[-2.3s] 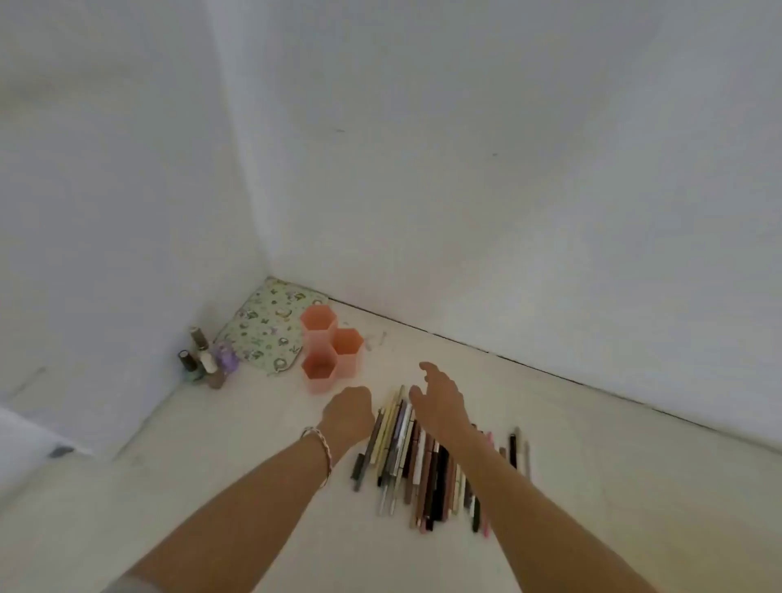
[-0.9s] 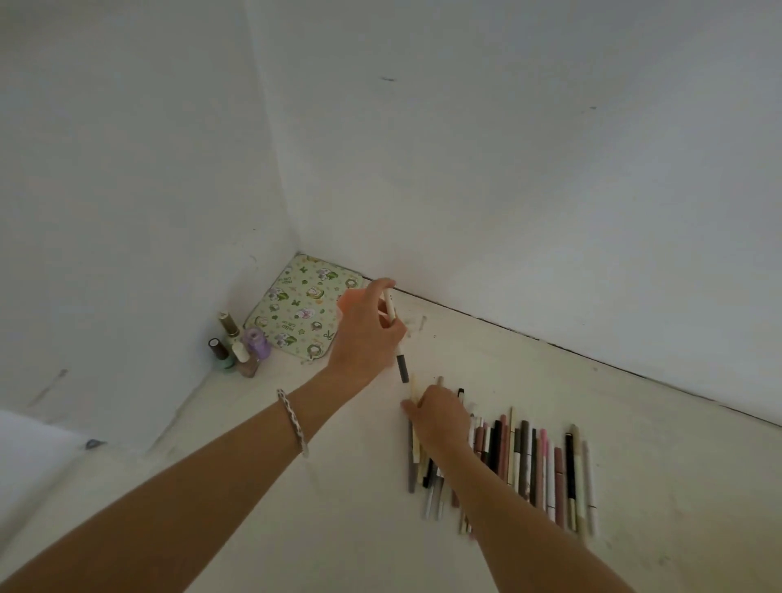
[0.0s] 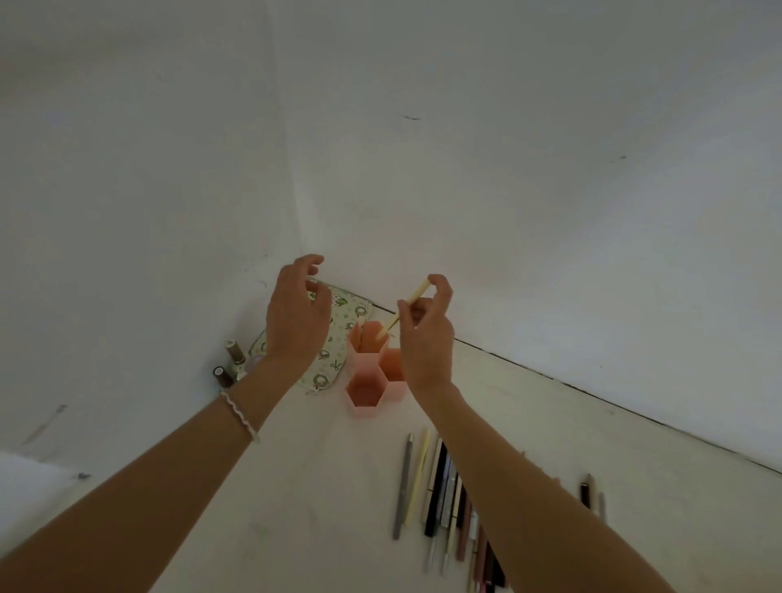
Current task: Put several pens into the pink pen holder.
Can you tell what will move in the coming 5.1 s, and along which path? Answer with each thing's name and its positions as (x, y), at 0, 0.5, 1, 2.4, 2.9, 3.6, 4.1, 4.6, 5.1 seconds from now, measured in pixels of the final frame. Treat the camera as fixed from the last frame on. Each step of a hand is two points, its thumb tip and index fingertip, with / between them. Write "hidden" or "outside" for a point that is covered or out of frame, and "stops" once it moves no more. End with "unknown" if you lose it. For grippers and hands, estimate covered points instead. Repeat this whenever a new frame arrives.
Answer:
cream-gold pen: (404, 309) (383, 343) (383, 343) (383, 343) hidden hidden hidden hidden hidden
dark gray pen: (403, 487) (403, 487) (397, 458) (358, 335) hidden hidden hidden hidden hidden
pale yellow pen: (418, 478) (418, 478) (418, 478) (442, 305) (404, 322) (361, 342) hidden hidden hidden
slim beige pen: (431, 477) (431, 477) (431, 477) (431, 477) (431, 477) (430, 464) (437, 398) (349, 306) (378, 333)
black pen: (436, 490) (436, 490) (436, 490) (436, 490) (436, 490) (436, 490) (430, 487) (448, 416) (430, 298)
left hand: (317, 284)/(320, 258) (421, 401)/(426, 400) (409, 436)/(409, 416) (340, 294)/(344, 278) (405, 351)/(415, 352) (434, 444)/(426, 433) (438, 377)/(424, 330) (343, 289)/(318, 252) (322, 282)/(325, 259)
right hand: (405, 303)/(426, 280) (464, 327)/(468, 308) (476, 390)/(468, 376) (461, 300)/(470, 288) (438, 321)/(441, 303) (492, 390)/(482, 376) (444, 432)/(451, 439) (466, 376)/(465, 390) (462, 281)/(475, 277)

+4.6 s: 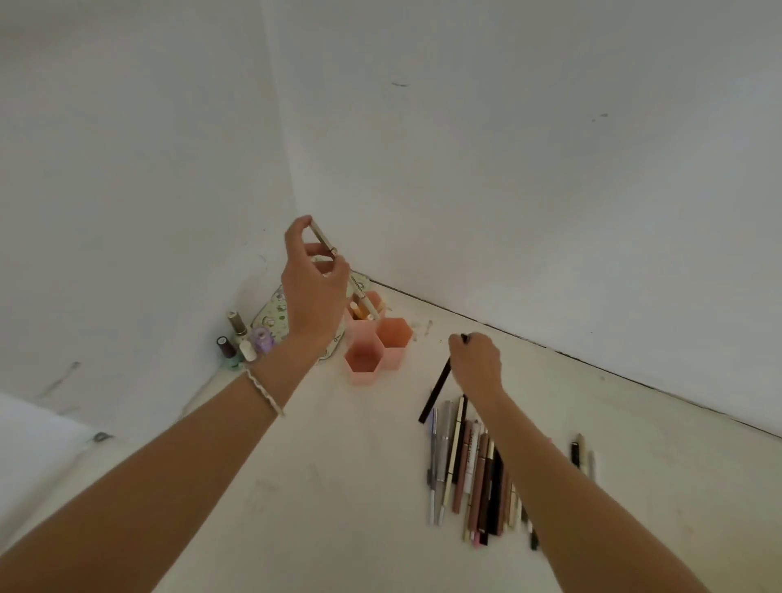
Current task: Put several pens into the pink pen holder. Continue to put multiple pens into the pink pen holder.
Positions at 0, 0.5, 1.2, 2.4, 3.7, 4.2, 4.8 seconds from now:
slim beige pen: (343, 269) (372, 295) (372, 295) hidden hidden hidden hidden
black pen: (442, 379) (421, 261) (368, 295) stops
thin silver pen: (433, 465) (433, 465) (433, 465) (397, 309) (359, 302) hidden hidden
gray pen: (437, 450) (437, 450) (437, 450) (445, 384) (380, 282) hidden hidden
light silver pen: (445, 443) (445, 443) (445, 443) (445, 443) (445, 443) (447, 447) (440, 376)
left hand: (338, 256)/(312, 220) (317, 251)/(320, 229) (422, 395)/(422, 387) (391, 283)/(391, 251) (315, 251)/(329, 237) (446, 400)/(444, 394) (443, 345)/(440, 339)
right hand: (459, 342)/(459, 355) (452, 245)/(464, 240) (485, 310)/(474, 301) (442, 386)/(442, 377) (392, 281)/(387, 264) (501, 318)/(488, 303) (484, 391)/(477, 395)

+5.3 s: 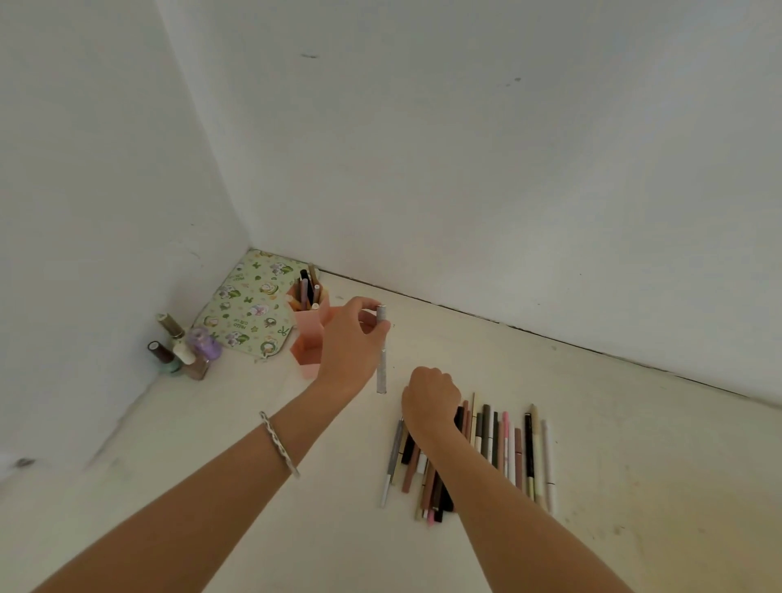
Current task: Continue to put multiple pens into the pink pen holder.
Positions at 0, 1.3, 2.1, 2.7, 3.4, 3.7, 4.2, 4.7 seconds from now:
light silver pen: (381, 350) (312, 293) hidden hidden hidden hidden hidden hidden
gold pen with clear cap: (407, 422) (326, 236) hidden hidden hidden hidden hidden hidden
thin gray pen with clear caps: (393, 457) (393, 457) (386, 454) (390, 354) (297, 285) hidden hidden hidden
black pen with thin band: (409, 443) (409, 443) (409, 443) (420, 430) (364, 263) (301, 233) hidden hidden
rose-brown pen: (412, 465) (412, 465) (412, 465) (412, 465) (412, 465) (412, 465) (412, 465) (410, 427)
left hand: (384, 317)/(381, 306) (245, 244)/(249, 227) (400, 399)/(385, 375) (391, 317)/(394, 284) (293, 266)/(296, 256) (227, 243)/(238, 224) (389, 370)/(395, 359) (413, 396)/(413, 380)
right hand: (423, 394)/(417, 393) (376, 219)/(381, 202) (436, 301)/(423, 293) (432, 378)/(434, 365) (416, 240)/(415, 225) (352, 224)/(348, 209) (419, 296)/(406, 275) (485, 349)/(470, 338)

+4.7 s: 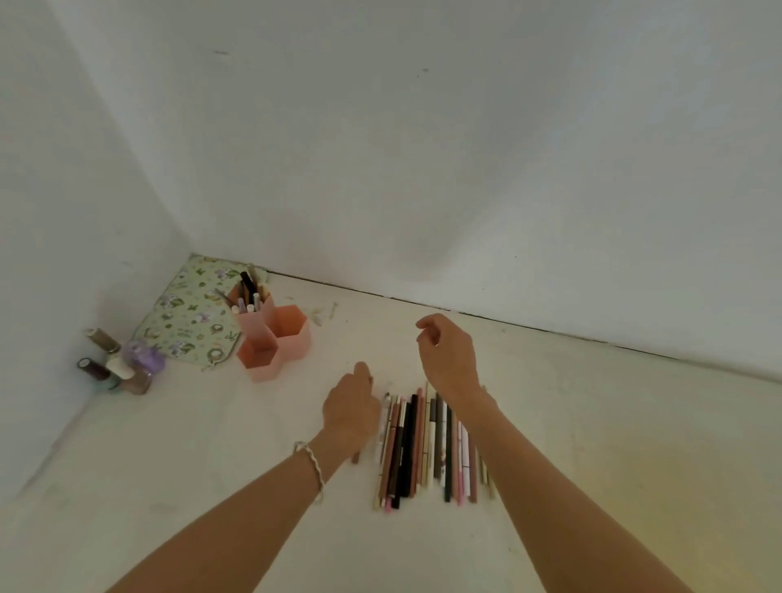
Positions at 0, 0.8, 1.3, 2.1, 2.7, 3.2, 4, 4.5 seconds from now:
rose-brown pen: (363, 419) (201, 246) hidden hidden hidden hidden hidden hidden
white pen with lettering: (382, 429) (371, 294) (240, 241) hidden hidden hidden hidden hidden
dusty rose pen: (389, 447) (389, 447) (389, 447) (386, 453) (361, 433) (342, 337) (233, 290) hidden
dark brown pen with pale cap: (396, 450) (396, 450) (396, 450) (396, 450) (396, 450) (378, 413) (290, 264) (239, 284)
left hand: (366, 389)/(366, 374) (190, 233)/(172, 197) (148, 242)/(166, 233) (387, 407)/(385, 397) (379, 392)/(372, 371) (351, 286)/(342, 283) (230, 267)/(231, 266) (180, 248)/(185, 223)
right hand: (431, 336)/(416, 327) (401, 269)/(397, 269) (292, 213)/(290, 208) (414, 303)/(398, 296) (438, 350)/(421, 343) (383, 378)/(389, 367) (345, 255)/(355, 230) (264, 284)/(255, 272)

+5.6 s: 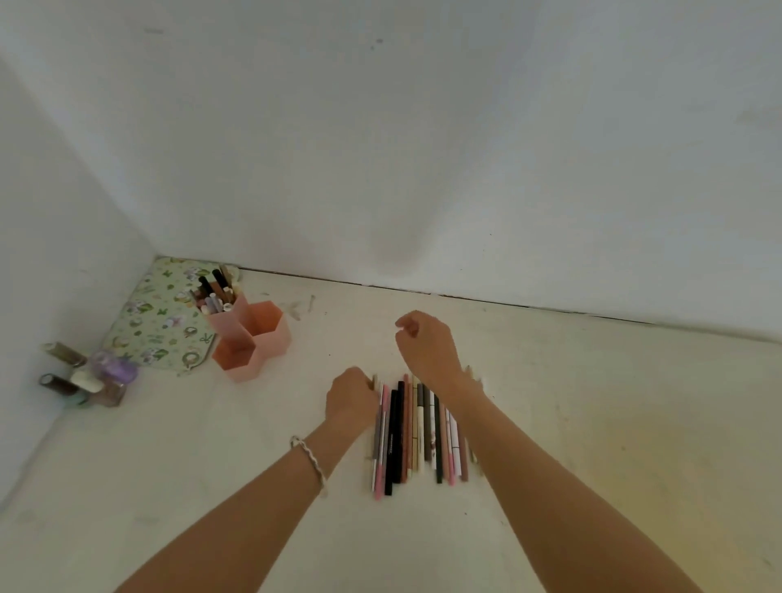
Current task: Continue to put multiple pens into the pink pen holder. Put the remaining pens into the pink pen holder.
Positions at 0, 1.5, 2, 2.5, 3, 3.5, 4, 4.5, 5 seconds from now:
slim gray pen with clear cap: (378, 438) (210, 269) hidden hidden hidden hidden hidden hidden hidden
pink and silver pen: (382, 441) (382, 441) (382, 441) (383, 447) (353, 368) (241, 277) (192, 282) (196, 289) (200, 296)
black pen with white marking: (391, 443) (391, 443) (391, 443) (391, 443) (390, 443) (368, 359) (284, 277) (209, 284) hidden
left hand: (370, 390)/(369, 393) (126, 255)/(140, 238) (360, 388)/(356, 385) (389, 404)/(380, 408) (347, 326)/(340, 303) (234, 245)/(216, 221) (199, 269)/(202, 264) (133, 241)/(139, 214) (396, 388)/(385, 388)
right hand: (406, 331)/(397, 332) (237, 248)/(230, 237) (362, 291)/(344, 277) (429, 338)/(408, 333) (396, 388)/(393, 384) (372, 323)/(370, 311) (317, 256)/(316, 234) (239, 281)/(226, 267) (401, 309)/(383, 288)

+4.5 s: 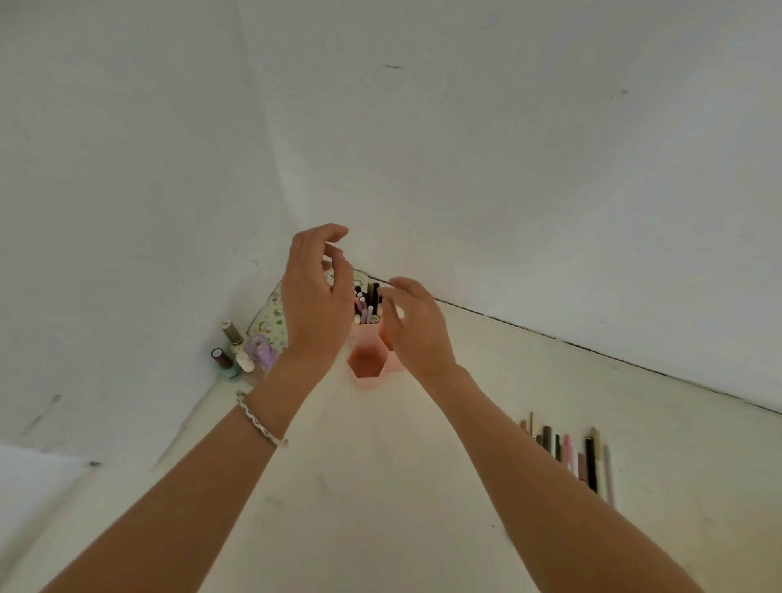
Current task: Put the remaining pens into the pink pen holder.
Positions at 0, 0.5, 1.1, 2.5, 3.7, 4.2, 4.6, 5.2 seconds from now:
thick black pen: (519, 493) (519, 493) (512, 400) hidden hidden hidden hidden hidden
reddish-brown pen: (526, 488) (526, 488) (526, 488) (453, 255) (393, 302) (393, 302) hidden hidden
copper-brown pen: (531, 485) (531, 485) (531, 485) hidden (524, 480) (499, 380) (422, 303) (409, 322)
thin gold pen: (540, 484) (540, 484) (540, 484) (540, 484) (540, 484) (548, 483) (530, 346) (435, 316)
left hand: (332, 252)/(342, 229) (519, 435)/(504, 430) (504, 371)/(503, 364) (323, 239)/(311, 205) (524, 449)/(516, 433) (499, 358)/(494, 326) (419, 278)/(424, 258) (396, 242)/(401, 206)
right hand: (395, 298)/(384, 282) (548, 357)/(533, 331) (547, 409)/(543, 413) (489, 244)/(502, 223) (609, 391)/(594, 374) (544, 412)/(557, 428) (557, 305)/(556, 312) (445, 287)/(442, 286)

